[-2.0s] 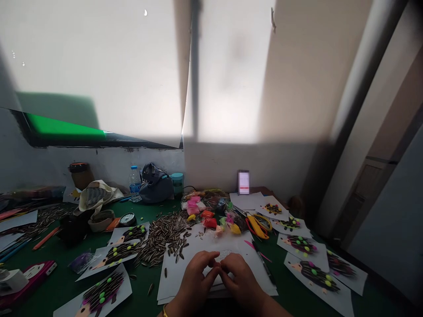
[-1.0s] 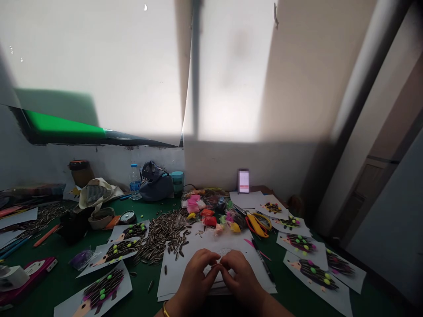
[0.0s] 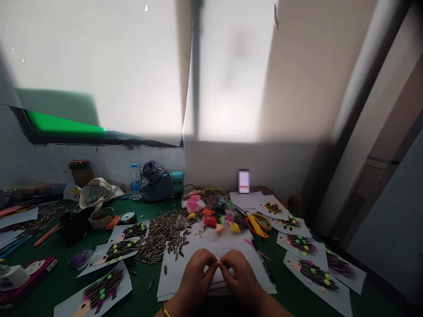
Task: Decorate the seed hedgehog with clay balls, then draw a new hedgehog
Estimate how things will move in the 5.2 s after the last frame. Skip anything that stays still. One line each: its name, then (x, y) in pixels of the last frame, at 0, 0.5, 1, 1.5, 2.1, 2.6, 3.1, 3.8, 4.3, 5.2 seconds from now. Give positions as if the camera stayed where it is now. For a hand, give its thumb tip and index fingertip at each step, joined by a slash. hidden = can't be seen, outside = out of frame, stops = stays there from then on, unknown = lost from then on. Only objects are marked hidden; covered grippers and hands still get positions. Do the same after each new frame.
small peach clay piece: (219, 262) (219, 262) (219, 262) (220, 264) (223, 258) (224, 260) (223, 264) (220, 271) stops
left hand: (218, 262)/(216, 268) (218, 262)/(216, 268) (218, 263)/(216, 267) (219, 266)/(217, 267) (218, 264)/(218, 264) (209, 273)/(217, 271) (215, 279)/(221, 280) (211, 277)/(222, 275) (209, 278)/(221, 270) (209, 275)/(219, 268)
right hand: (220, 264)/(220, 270) (221, 264)/(221, 269) (222, 264)/(223, 268) (224, 265)/(224, 268) (225, 257)/(224, 259) (227, 253)/(227, 253) (226, 256)/(225, 255) (224, 261)/(220, 263) (229, 265)/(220, 263) (228, 267)/(218, 264)

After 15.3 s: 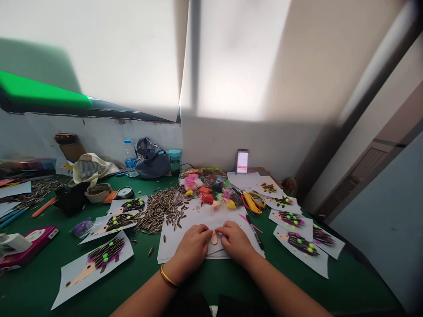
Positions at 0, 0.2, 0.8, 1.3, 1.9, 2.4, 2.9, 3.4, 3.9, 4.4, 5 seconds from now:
small peach clay piece: (214, 239) (214, 238) (213, 239) (210, 219) (205, 219) (202, 221) (200, 227) (200, 225) (201, 229) (202, 231) (203, 223)
white paper with hedgehog outline: (218, 233) (218, 233) (219, 233) (219, 215) (214, 216) (212, 216) (209, 220) (210, 219) (210, 222) (210, 224) (212, 221)
left hand: (205, 241)/(215, 237) (206, 242)/(215, 240) (203, 241)/(206, 223) (204, 213)/(198, 204) (206, 216)/(208, 215) (205, 218)/(206, 215) (205, 218)/(204, 216) (205, 218)/(204, 215) (205, 219)/(206, 215) stops
right hand: (224, 236)/(214, 231) (225, 235)/(215, 230) (235, 220)/(232, 208) (236, 206)/(233, 201) (225, 218)/(222, 220) stops

